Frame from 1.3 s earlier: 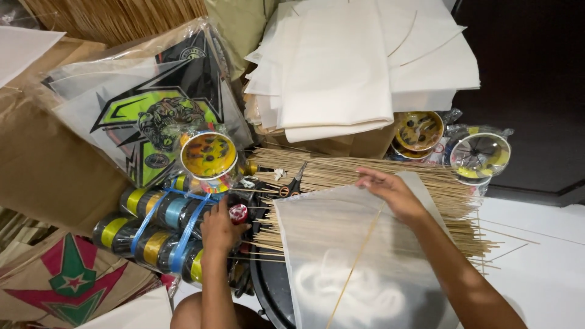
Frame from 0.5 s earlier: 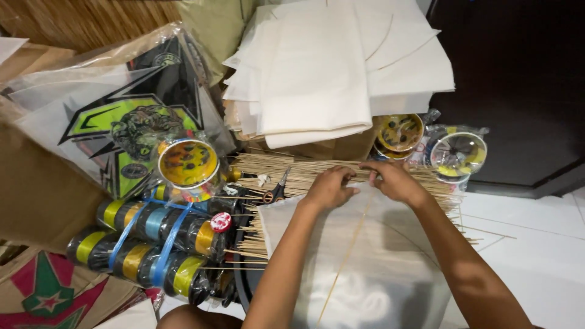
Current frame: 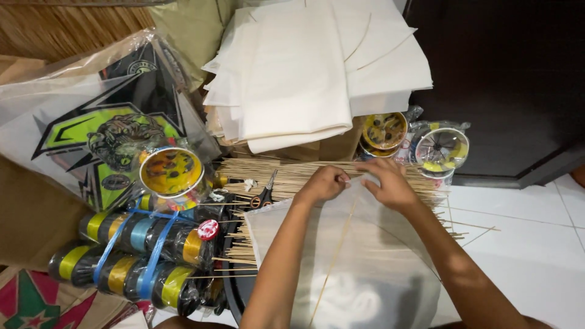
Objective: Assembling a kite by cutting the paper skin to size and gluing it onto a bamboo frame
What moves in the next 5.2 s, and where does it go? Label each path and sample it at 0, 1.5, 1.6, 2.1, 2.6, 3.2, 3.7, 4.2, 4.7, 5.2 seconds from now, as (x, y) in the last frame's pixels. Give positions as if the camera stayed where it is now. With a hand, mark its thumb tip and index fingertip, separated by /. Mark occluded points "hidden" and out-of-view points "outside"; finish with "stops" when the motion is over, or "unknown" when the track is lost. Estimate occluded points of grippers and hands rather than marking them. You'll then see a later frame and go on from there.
left hand: (344, 186)/(348, 184) (341, 188)/(347, 186) (342, 189)/(349, 187) (349, 192)/(350, 186) (355, 191)/(361, 179) (352, 193)/(358, 164) (350, 193)/(357, 163) (352, 193)/(357, 162) stops
right hand: (364, 184)/(356, 167) (376, 180)/(381, 157) (372, 182)/(378, 156) (378, 184)/(384, 150) (387, 178)/(391, 150) (361, 197)/(360, 183) (365, 192)/(366, 177) (362, 192)/(363, 180) (361, 195)/(360, 182) (366, 192)/(365, 178)

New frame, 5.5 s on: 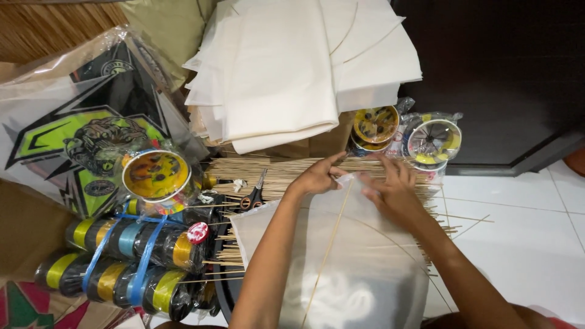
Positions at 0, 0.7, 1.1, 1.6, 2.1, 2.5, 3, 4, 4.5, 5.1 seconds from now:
glue container with red and white top: (197, 232) (197, 232) (197, 232) (197, 232) (197, 232) (193, 235) (200, 232) (213, 232) (218, 232) (219, 234)
left hand: (336, 190)/(343, 153) (339, 187)/(354, 162) (339, 188)/(353, 160) (329, 191)/(337, 175) (277, 205)/(279, 185) (212, 243)/(187, 221) (212, 244)/(189, 222) (224, 243)/(203, 222) (228, 243)/(208, 221) (230, 245)/(212, 222)
right hand: (364, 190)/(359, 175) (361, 173)/(355, 160) (365, 179)/(356, 164) (375, 177)/(366, 167) (354, 174)/(344, 158) (282, 208)/(273, 197) (243, 240)/(233, 226) (240, 249)/(230, 234) (246, 243)/(233, 226) (246, 250)/(233, 233)

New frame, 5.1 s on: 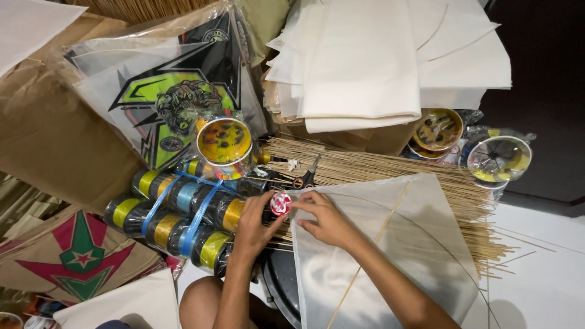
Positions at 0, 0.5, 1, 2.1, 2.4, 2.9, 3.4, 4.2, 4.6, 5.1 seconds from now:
glue container with red and white top: (280, 204) (281, 204) (267, 198) (246, 197) stops
left hand: (285, 216)/(275, 192) (286, 214)/(277, 194) (275, 209)/(259, 188) (414, 207)/(417, 183) (417, 213)/(417, 189) stops
right hand: (299, 225)/(290, 206) (295, 233)/(287, 211) (310, 215)/(302, 198) (426, 186)/(423, 176) (432, 186)/(431, 175) (424, 186)/(429, 180) (423, 191)/(427, 180) (421, 189)/(425, 176) stops

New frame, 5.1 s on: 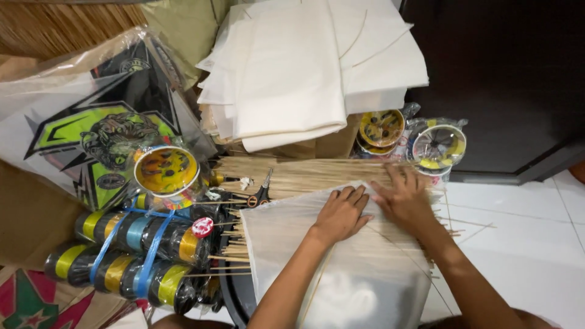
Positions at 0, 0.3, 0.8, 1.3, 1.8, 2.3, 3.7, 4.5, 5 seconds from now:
translucent white kite with bamboo frame: (335, 255) (335, 256) (333, 256) (332, 258) (343, 260) (349, 261) (342, 255) stops
left hand: (368, 218)/(367, 196) (367, 218)/(367, 196) (338, 196)/(340, 182) (301, 198)/(304, 191) (293, 210)/(293, 205) (280, 208)/(277, 208) (259, 207)/(261, 194) stops
right hand: (370, 195)/(370, 181) (381, 182)/(383, 167) (363, 181)/(351, 177) (340, 189)/(338, 186) (352, 189)/(351, 187) (358, 189)/(357, 189) (364, 181)/(356, 177) (323, 187)/(312, 176) (274, 199)/(274, 198)

